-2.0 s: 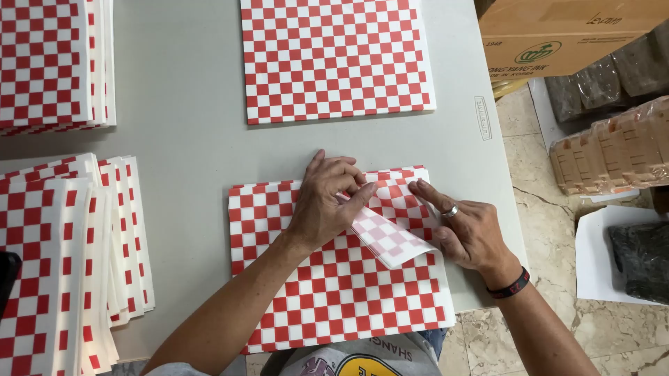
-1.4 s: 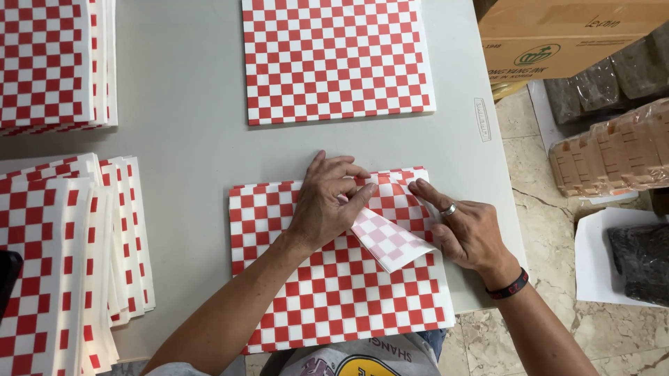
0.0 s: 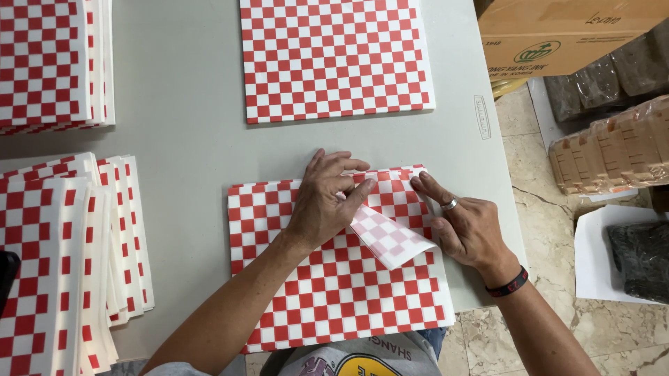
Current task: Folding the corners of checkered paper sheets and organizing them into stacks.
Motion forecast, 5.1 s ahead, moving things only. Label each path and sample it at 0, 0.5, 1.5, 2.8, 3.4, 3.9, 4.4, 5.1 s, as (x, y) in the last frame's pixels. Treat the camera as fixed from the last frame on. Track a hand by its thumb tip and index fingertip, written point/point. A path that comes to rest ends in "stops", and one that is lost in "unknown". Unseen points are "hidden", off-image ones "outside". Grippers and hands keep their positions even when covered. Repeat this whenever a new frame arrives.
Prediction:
right hand: (436, 224)/(423, 177) (441, 217)/(429, 170) (437, 225)/(421, 181) (438, 220)/(423, 173) (450, 217)/(434, 172) (439, 231)/(421, 186) (439, 222)/(423, 175) (437, 222)/(423, 176)

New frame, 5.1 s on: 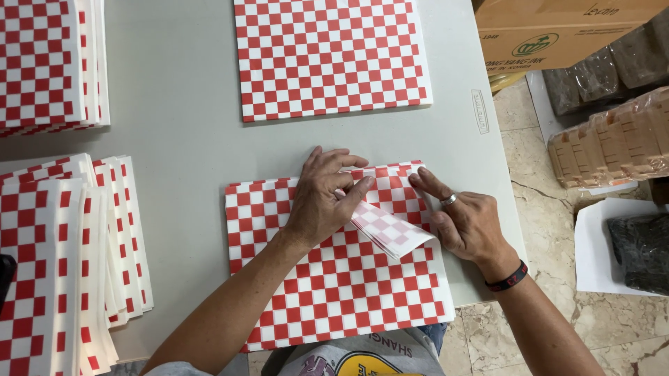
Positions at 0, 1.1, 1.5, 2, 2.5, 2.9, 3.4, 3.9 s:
right hand: (436, 218)/(421, 172) (450, 213)/(433, 166) (438, 215)/(421, 168) (442, 220)/(419, 170) (457, 215)/(436, 166) (438, 218)/(418, 173) (442, 224)/(413, 180) (442, 218)/(418, 174)

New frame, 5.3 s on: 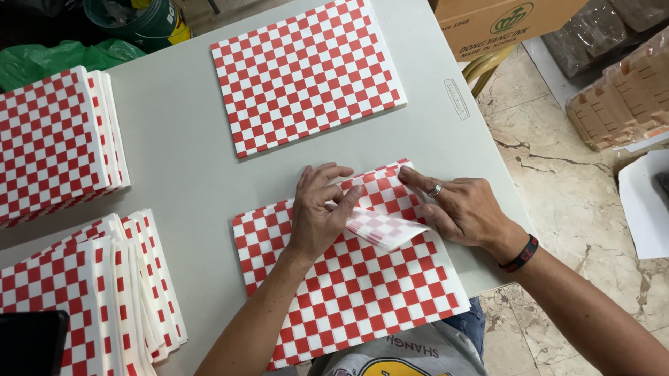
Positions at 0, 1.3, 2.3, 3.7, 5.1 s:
left hand: (362, 188)/(349, 211) (353, 183)/(347, 203) (362, 191)/(347, 212) (363, 197)/(354, 190) (353, 187)/(348, 190)
right hand: (427, 207)/(401, 169) (435, 202)/(410, 163) (427, 209)/(403, 171) (442, 205)/(421, 167) (454, 171)/(423, 143)

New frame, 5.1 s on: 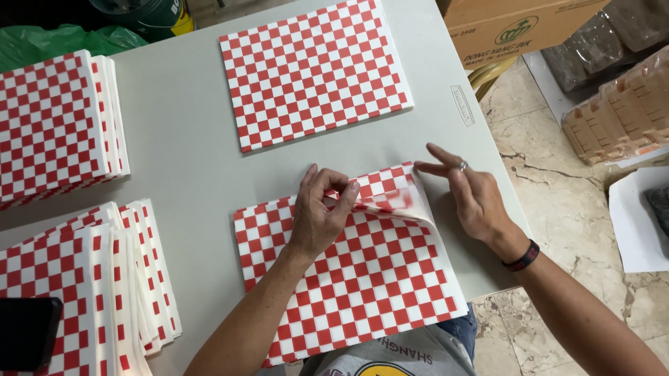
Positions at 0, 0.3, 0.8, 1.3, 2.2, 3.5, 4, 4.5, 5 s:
left hand: (359, 187)/(353, 190) (362, 190)/(351, 212) (366, 189)/(352, 215) (368, 196)/(348, 215) (365, 196)/(351, 214) (365, 194)/(352, 208) (367, 192)/(352, 210) (363, 190)/(351, 202) (365, 193)/(351, 211)
right hand: (460, 175)/(429, 146) (437, 195)/(408, 166) (427, 200)/(403, 169) (422, 202)/(393, 170) (419, 207)/(389, 175) (431, 199)/(403, 168) (423, 199)/(398, 169) (436, 196)/(410, 161) (423, 200)/(399, 169)

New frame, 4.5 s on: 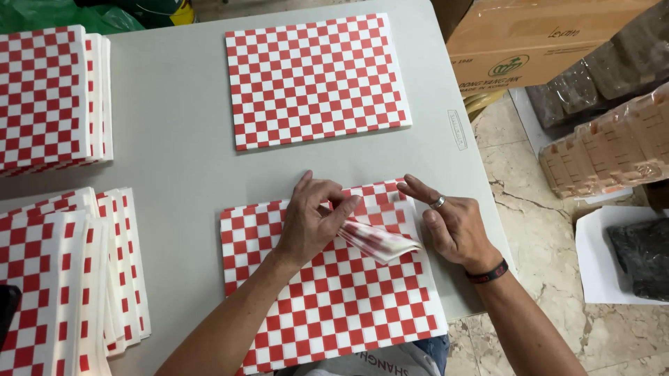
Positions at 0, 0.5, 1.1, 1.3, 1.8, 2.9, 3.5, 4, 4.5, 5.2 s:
right hand: (430, 215)/(408, 178) (417, 217)/(396, 184) (416, 215)/(394, 182) (414, 221)/(390, 188) (439, 225)/(414, 184) (504, 96)/(495, 117) unknown

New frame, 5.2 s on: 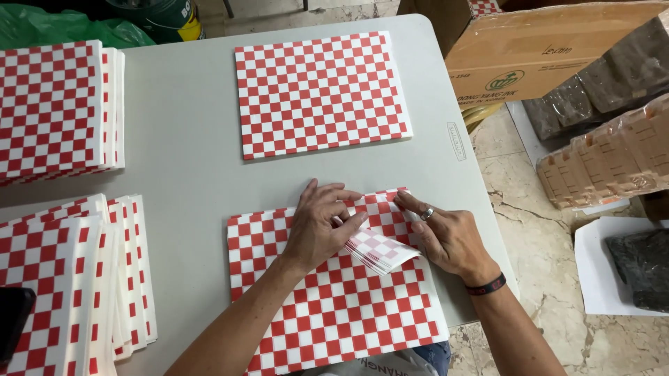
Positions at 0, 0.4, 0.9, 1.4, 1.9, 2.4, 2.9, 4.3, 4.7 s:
left hand: (365, 216)/(350, 229) (365, 215)/(351, 227) (360, 204)/(348, 223) (364, 211)/(347, 226) (363, 208)/(346, 229) (364, 208)/(351, 204) (365, 213)/(347, 226) stops
right hand: (415, 223)/(396, 192) (418, 225)/(394, 194) (439, 215)/(416, 180) (417, 224)/(395, 194) (433, 215)/(409, 187) (439, 215)/(414, 186) (423, 219)/(403, 189) (420, 225)/(399, 195) (416, 232)/(391, 202)

